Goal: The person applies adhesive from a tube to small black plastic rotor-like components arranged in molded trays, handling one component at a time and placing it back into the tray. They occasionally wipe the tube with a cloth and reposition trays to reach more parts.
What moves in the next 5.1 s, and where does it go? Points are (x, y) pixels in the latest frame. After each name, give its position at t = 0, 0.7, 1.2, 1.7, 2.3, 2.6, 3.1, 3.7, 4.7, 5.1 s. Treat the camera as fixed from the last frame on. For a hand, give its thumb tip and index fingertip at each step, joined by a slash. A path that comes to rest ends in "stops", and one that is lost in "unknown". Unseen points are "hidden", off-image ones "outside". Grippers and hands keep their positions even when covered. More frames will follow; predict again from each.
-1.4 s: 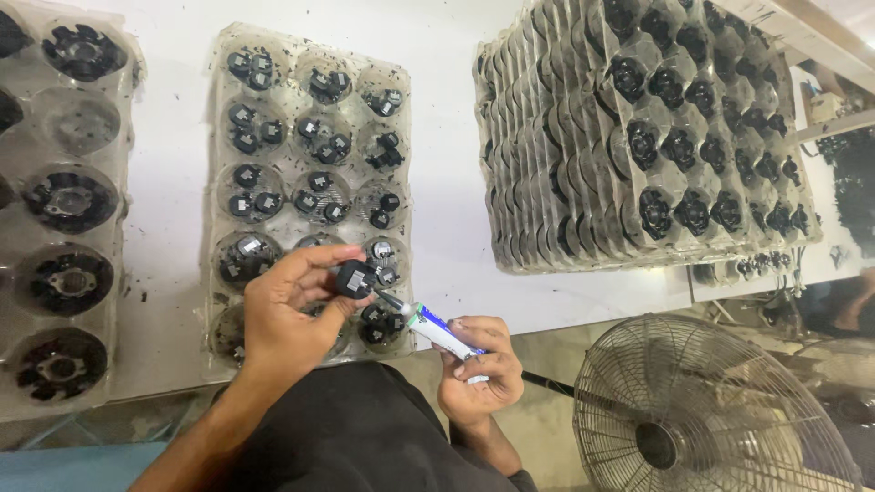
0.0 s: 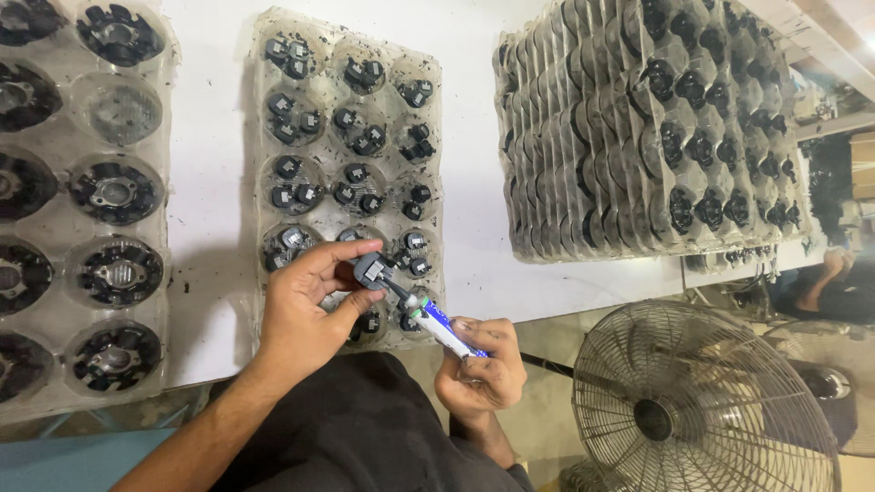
white and blue adhesive tube: (440, 329) (451, 324) (444, 328) (446, 317) (543, 338) (566, 337) (567, 323) (580, 313) (579, 300) (576, 305)
small black plastic component: (370, 271) (383, 286) (389, 293) (388, 286) (389, 202) (399, 196) (405, 194) hidden (473, 199) (473, 199)
small black plastic component: (421, 193) (421, 193) (421, 193) (421, 193) (421, 193) (421, 193) (421, 193) hidden (520, 265) (522, 268)
left hand: (377, 293)/(377, 244) (380, 301)/(384, 268) (379, 305)/(393, 277) (376, 291)/(392, 271) (388, 216)/(378, 195) (397, 205)/(395, 187) (394, 207)/(395, 191) (418, 201)/(415, 197) (518, 279)/(514, 249) (521, 282)/(527, 251)
right hand: (457, 330)/(475, 361) (450, 325)/(474, 363) (452, 327)/(475, 364) (458, 322)/(479, 353) (541, 344)/(558, 372) (561, 343)/(580, 369) (563, 328)/(584, 350) (577, 317)/(598, 336) (575, 305)/(605, 319) (576, 306)/(601, 328)

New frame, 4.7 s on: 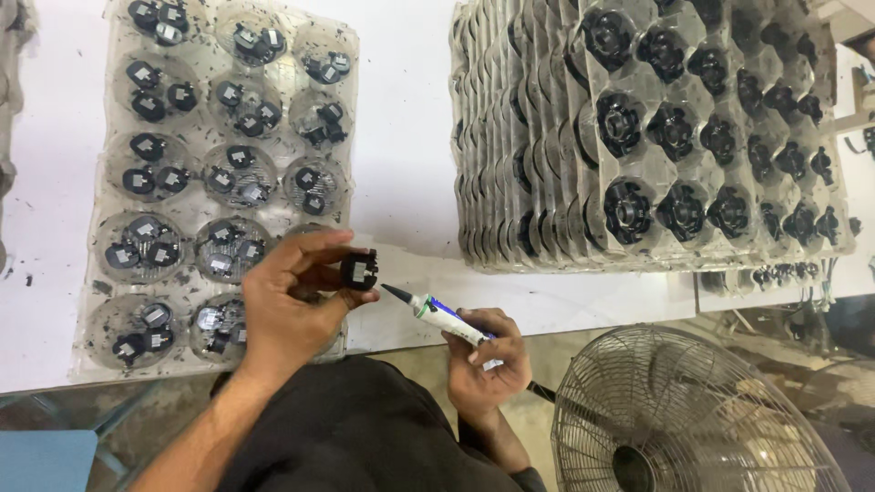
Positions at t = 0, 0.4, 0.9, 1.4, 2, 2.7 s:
white and blue adhesive tube: (450, 321) (435, 329) (424, 330) (427, 337) stops
small black plastic component: (360, 271) (352, 274) (353, 279) (351, 279) (367, 299) (369, 301)
left hand: (358, 289)/(345, 248) (353, 292)/(354, 251) (356, 301)/(356, 255) (355, 301)/(354, 258) (362, 319)/(373, 285) (357, 314)/(378, 290)
right hand: (446, 329)/(479, 350) (438, 330)/(463, 364) (439, 332)/(456, 365) (441, 342)/(458, 376) stops

